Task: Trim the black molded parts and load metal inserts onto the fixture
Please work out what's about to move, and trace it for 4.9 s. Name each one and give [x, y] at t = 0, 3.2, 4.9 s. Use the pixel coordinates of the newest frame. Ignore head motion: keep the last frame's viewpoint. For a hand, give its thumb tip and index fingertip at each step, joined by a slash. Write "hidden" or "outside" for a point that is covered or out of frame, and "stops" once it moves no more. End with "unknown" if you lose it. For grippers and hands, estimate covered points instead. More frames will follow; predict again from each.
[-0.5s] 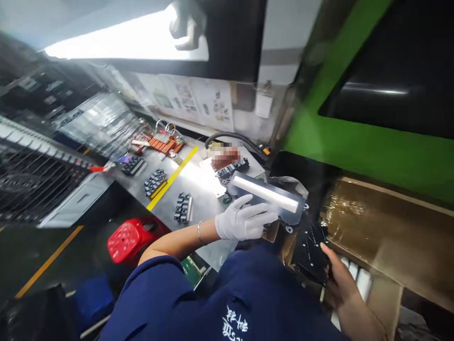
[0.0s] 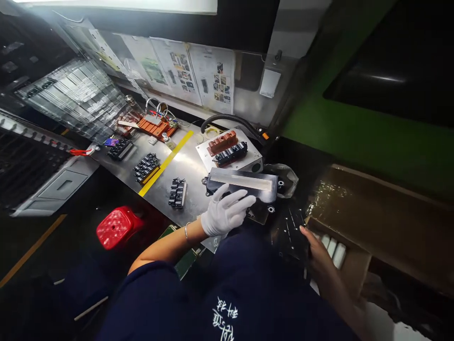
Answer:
black molded part with gray strip: [243, 187] [254, 175] hidden
black ribbed molded part: hidden [298, 232] [182, 267]
left hand: [240, 208]/[243, 216] [277, 156]/[267, 158] [171, 290]/[182, 268]

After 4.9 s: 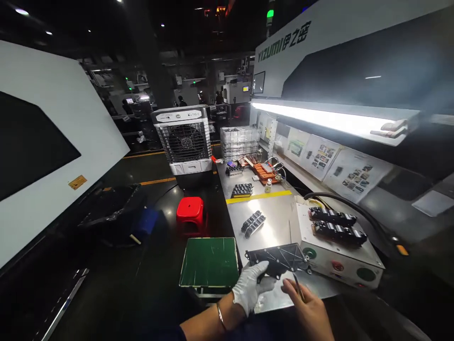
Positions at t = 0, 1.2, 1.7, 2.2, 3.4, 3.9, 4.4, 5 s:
black ribbed molded part: [278, 259] hidden hidden [234, 233] [211, 205] [231, 222] [239, 236] [246, 245]
thin metal trimming knife: [298, 286] [208, 240] [230, 240] [268, 255] [253, 276] [251, 256] [262, 261] [254, 258]
right hand: [286, 281]/[284, 285] [206, 241]/[206, 241] [229, 240]/[229, 241] [249, 246]/[253, 244] [256, 260]/[254, 272] [249, 254]/[248, 257] [261, 260]/[260, 263] [253, 261]/[252, 263]

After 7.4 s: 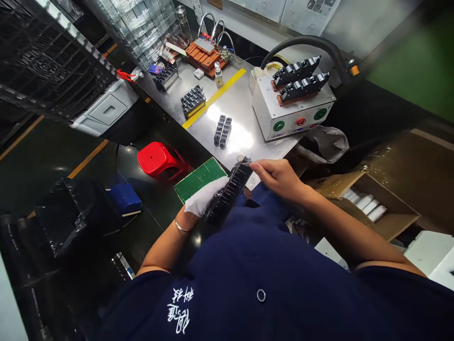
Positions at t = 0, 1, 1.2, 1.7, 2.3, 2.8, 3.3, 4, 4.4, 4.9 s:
black ribbed molded part: hidden [240, 191] [241, 191] [241, 197] [245, 203] [241, 201] [241, 199] [242, 187] [226, 179] [236, 186]
thin metal trimming knife: [248, 164] [264, 185] [264, 185] [267, 190] [274, 195] [265, 188] [265, 187] [258, 186] [256, 185] [263, 180]
right hand: [252, 166]/[254, 176] [255, 199]/[274, 197] [256, 200]/[275, 198] [269, 190]/[275, 199] [272, 204]/[296, 205] [262, 214]/[274, 200] [260, 207]/[271, 195] [252, 186]/[265, 190] [249, 181]/[248, 188] [264, 181]/[258, 182]

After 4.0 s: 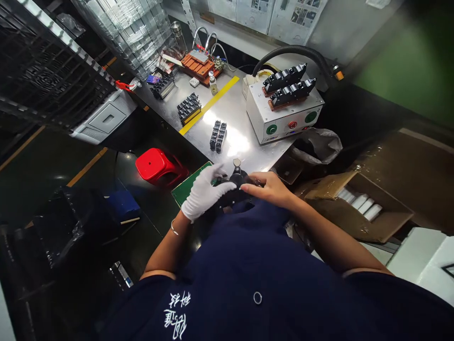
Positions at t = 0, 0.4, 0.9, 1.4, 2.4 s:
black ribbed molded part: [233, 189] [219, 182] [228, 188] [232, 188] [233, 186]
thin metal trimming knife: [249, 187] [247, 187] [253, 182] [259, 182] [263, 202]
left hand: [231, 182]/[223, 163] [221, 181]/[225, 175] [230, 183]/[236, 180] [233, 185]/[239, 183] [241, 191]/[239, 188]
right hand: [241, 187]/[255, 191] [239, 183]/[240, 190] [254, 183]/[249, 184] [263, 177]/[264, 183] [255, 216]/[272, 211]

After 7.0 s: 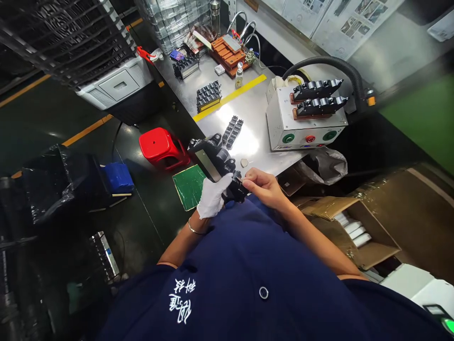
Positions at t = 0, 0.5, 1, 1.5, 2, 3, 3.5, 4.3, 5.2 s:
black molded part with gray strip: [216, 169] [226, 169] [226, 168] [231, 174] [234, 169] [237, 178] [241, 186] [225, 168] [234, 179]
thin metal trimming knife: [243, 179] [247, 177] [259, 174] [274, 173] [261, 187] [259, 170] [265, 179] [263, 161] [261, 179]
left hand: [232, 171]/[230, 169] [228, 162]/[235, 165] [225, 159]/[234, 159] [229, 165]/[237, 161] [240, 172]/[244, 167] [233, 169]/[241, 166] [238, 176]/[244, 174] [224, 166]/[230, 154] [234, 173]/[244, 168]
right hand: [243, 181]/[246, 186] [252, 180]/[250, 183] [254, 177]/[254, 178] [263, 171]/[267, 178] [252, 200]/[261, 195] [261, 172]/[261, 179] [266, 183]/[274, 190] [266, 164]/[257, 170] [266, 182]/[260, 193]

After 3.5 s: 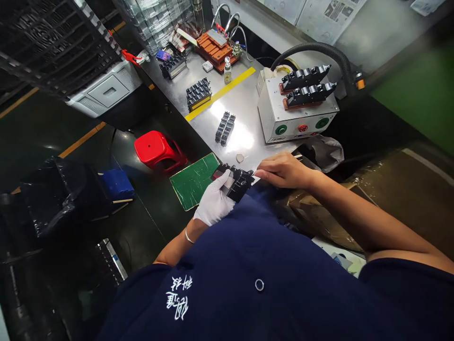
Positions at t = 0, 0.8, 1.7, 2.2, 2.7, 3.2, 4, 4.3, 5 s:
black molded part with gray strip: [233, 181] [216, 164] [226, 174] [225, 173] [225, 178] [226, 176] [210, 172] [211, 174] [216, 172]
thin metal trimming knife: [255, 171] [250, 153] [251, 172] [253, 171] [258, 165] [255, 173] [251, 179] [253, 180] [268, 158]
left hand: [229, 171]/[235, 169] [215, 162]/[220, 150] [225, 169]/[235, 163] [226, 170]/[234, 162] [225, 175]/[231, 166] [227, 174]/[233, 164] [230, 176]/[215, 157] [233, 178]/[224, 166] [234, 172]/[233, 173]
right hand: [256, 175]/[265, 181] [253, 156]/[247, 164] [256, 175]/[252, 185] [254, 174]/[249, 182] [257, 163]/[252, 173] [256, 174]/[254, 187] [256, 180]/[264, 195] [255, 179]/[271, 192] [262, 162]/[260, 161]

